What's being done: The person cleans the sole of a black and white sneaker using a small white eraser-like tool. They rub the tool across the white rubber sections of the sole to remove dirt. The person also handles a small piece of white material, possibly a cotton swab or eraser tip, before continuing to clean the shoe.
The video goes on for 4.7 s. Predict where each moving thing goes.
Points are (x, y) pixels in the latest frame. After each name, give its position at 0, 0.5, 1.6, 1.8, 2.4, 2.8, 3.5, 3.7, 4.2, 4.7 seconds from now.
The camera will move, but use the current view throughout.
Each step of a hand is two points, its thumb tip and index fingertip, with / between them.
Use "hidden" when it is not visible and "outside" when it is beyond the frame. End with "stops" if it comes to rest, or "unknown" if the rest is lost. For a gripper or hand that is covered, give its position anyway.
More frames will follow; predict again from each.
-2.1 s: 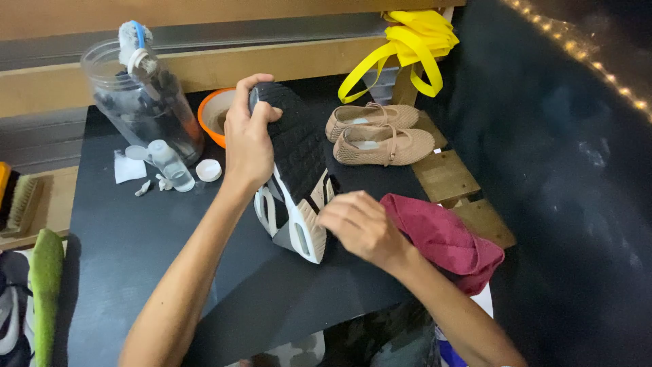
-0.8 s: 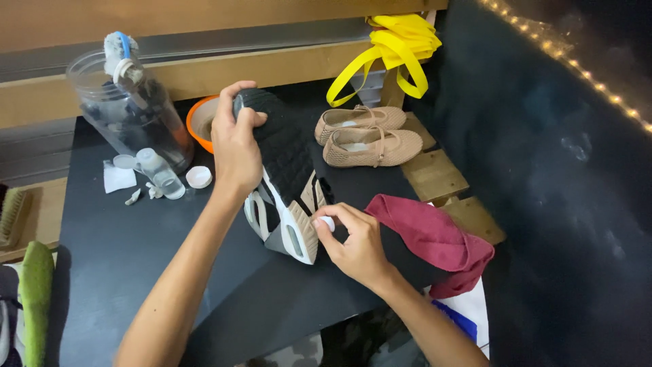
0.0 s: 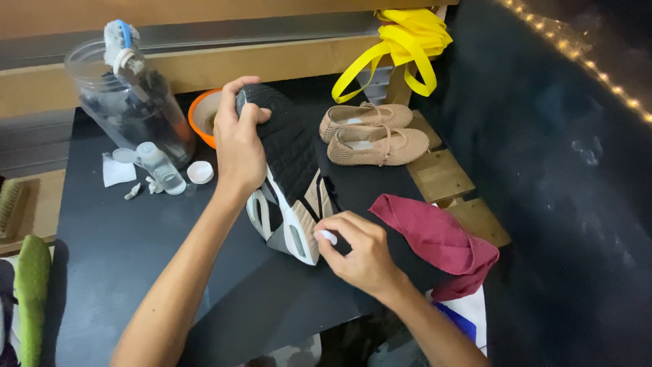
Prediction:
left hand: (262, 112)/(256, 80) (279, 118)/(270, 85) (263, 114)/(255, 82) (265, 115)/(259, 83) (258, 113)/(251, 81) (248, 111)/(241, 81) (253, 115)/(254, 85) (251, 118)/(265, 88) (271, 124)/(287, 90) (271, 130)/(290, 95)

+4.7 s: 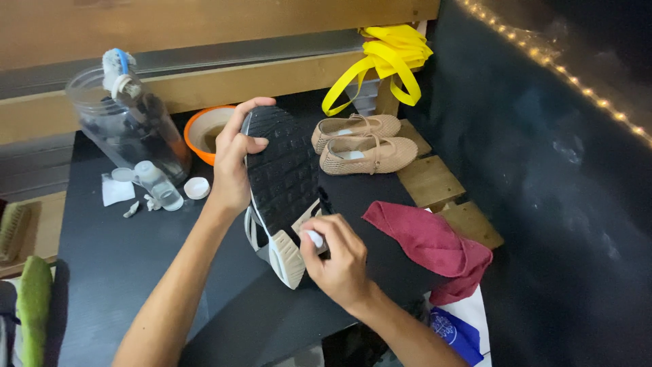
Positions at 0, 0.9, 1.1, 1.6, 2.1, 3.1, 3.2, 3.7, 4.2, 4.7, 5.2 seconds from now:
small white cleaning wad: (315, 239) (322, 212) (320, 212) (315, 213) (321, 209) (323, 247) (335, 230) (330, 224) (332, 217) (328, 253) (326, 255)
left hand: (259, 143)/(276, 109) (238, 144)/(263, 92) (237, 142)/(263, 93) (237, 140)/(262, 93) (245, 142)/(264, 99) (250, 142)/(272, 106) (249, 144)/(270, 106) (258, 144)/(274, 107) (259, 143)/(273, 104) (252, 137)/(272, 112) (249, 134)/(266, 112)
right hand: (307, 230)/(305, 229) (312, 206)/(310, 207) (310, 205)/(308, 205) (305, 208)/(302, 206) (315, 201)/(311, 204) (315, 238)/(315, 244) (325, 223)/(327, 223) (324, 217)/(322, 217) (327, 212)/(325, 212) (320, 248)/(318, 249) (317, 252)/(316, 249)

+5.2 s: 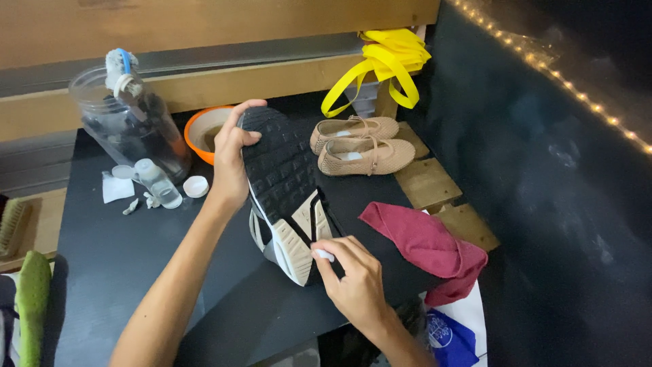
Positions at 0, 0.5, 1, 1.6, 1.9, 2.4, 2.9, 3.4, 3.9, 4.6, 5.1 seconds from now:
small white cleaning wad: (325, 254) (327, 261) (330, 245) (344, 230) (339, 231) (345, 224) (342, 226) (344, 225) (349, 223) (344, 229) (343, 230)
left hand: (252, 135)/(269, 114) (251, 139)/(265, 107) (258, 140)/(273, 108) (261, 145)/(271, 105) (257, 142)/(268, 104) (256, 142)/(266, 106) (255, 142)/(266, 104) (255, 140)/(265, 103) (255, 143)/(266, 107) (254, 146)/(263, 107) (258, 142)/(267, 106)
right hand: (316, 251)/(315, 248) (320, 256)/(318, 254) (320, 239)/(317, 239) (336, 226)/(335, 223) (329, 230)/(327, 227) (336, 224)/(332, 222) (332, 226)/(328, 223) (333, 223)/(331, 221) (341, 222)/(337, 219) (330, 225)/(329, 223) (327, 227)/(328, 224)

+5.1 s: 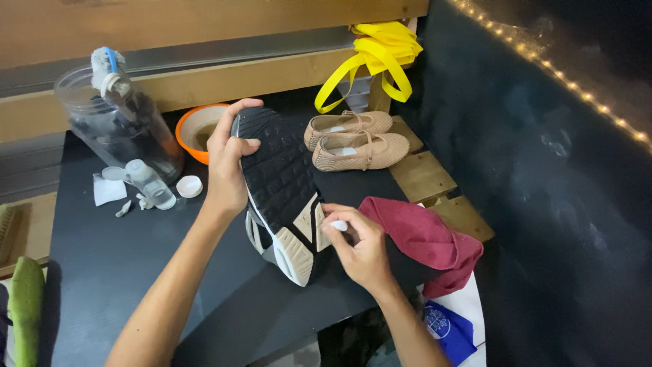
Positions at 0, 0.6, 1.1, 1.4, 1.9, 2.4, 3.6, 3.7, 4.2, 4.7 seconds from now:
small white cleaning wad: (338, 225) (341, 222) (340, 220) (336, 223) (336, 229) (342, 225) (340, 247) (338, 239) (341, 255) (335, 247)
left hand: (249, 139)/(257, 103) (251, 142)/(259, 104) (249, 140)/(257, 103) (252, 142)/(259, 103) (244, 141)/(252, 103) (242, 144)/(252, 104) (251, 147)/(271, 107) (252, 149)/(272, 108) (250, 149)/(267, 106) (261, 151)/(274, 108)
right hand: (322, 223)/(323, 220) (330, 221)/(329, 217) (330, 220)/(328, 218) (326, 223)/(324, 220) (323, 227)/(323, 226) (330, 221)/(331, 221) (332, 241)/(332, 241) (330, 234)/(330, 234) (336, 252)/(332, 249) (331, 240)/(328, 241)

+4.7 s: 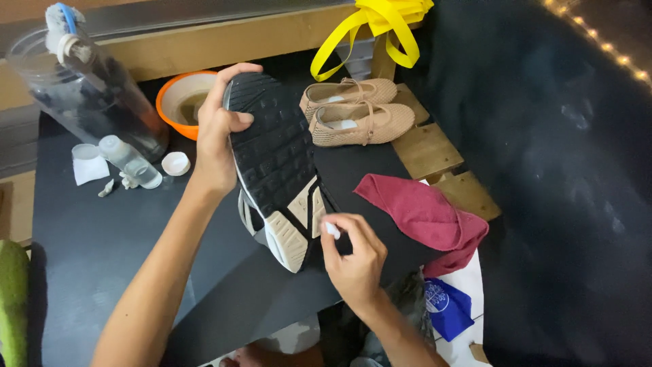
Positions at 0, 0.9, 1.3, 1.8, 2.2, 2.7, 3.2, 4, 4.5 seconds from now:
black and white sneaker: (277, 171) (285, 246) (287, 241) (280, 208) (273, 186) (262, 189) stops
small white cleaning wad: (332, 229) (320, 287) (320, 273) (315, 208) (270, 160) (251, 159) (257, 164) (257, 175) (258, 170)
left hand: (246, 124)/(259, 73) (318, 169)/(333, 162) (298, 169)/(307, 175) (269, 258)/(245, 194) (286, 220)/(241, 163) (270, 221)/(231, 173) stops
right hand: (327, 222)/(324, 223) (310, 285)/(307, 285) (309, 275)/(308, 275) (303, 211)/(302, 208) (260, 160)/(255, 155) (243, 157)/(237, 155) (251, 163)/(243, 159) (250, 174)/(247, 172) (250, 168)/(249, 168)

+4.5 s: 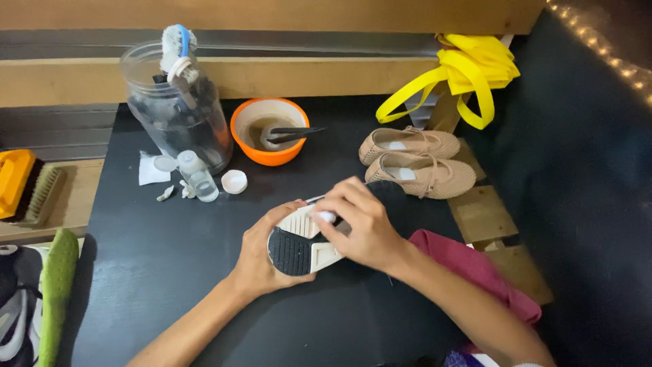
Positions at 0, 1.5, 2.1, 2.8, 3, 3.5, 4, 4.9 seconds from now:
small white cleaning wad: (325, 216) (334, 231) (328, 217) hidden hidden hidden hidden (333, 230)
right hand: (317, 212)/(317, 212) (321, 235)/(323, 231) (323, 219)/(314, 211) (322, 221)/(312, 228) (322, 222)/(312, 228) (320, 222)/(314, 225) (321, 218)/(316, 221) (329, 227)/(324, 223)

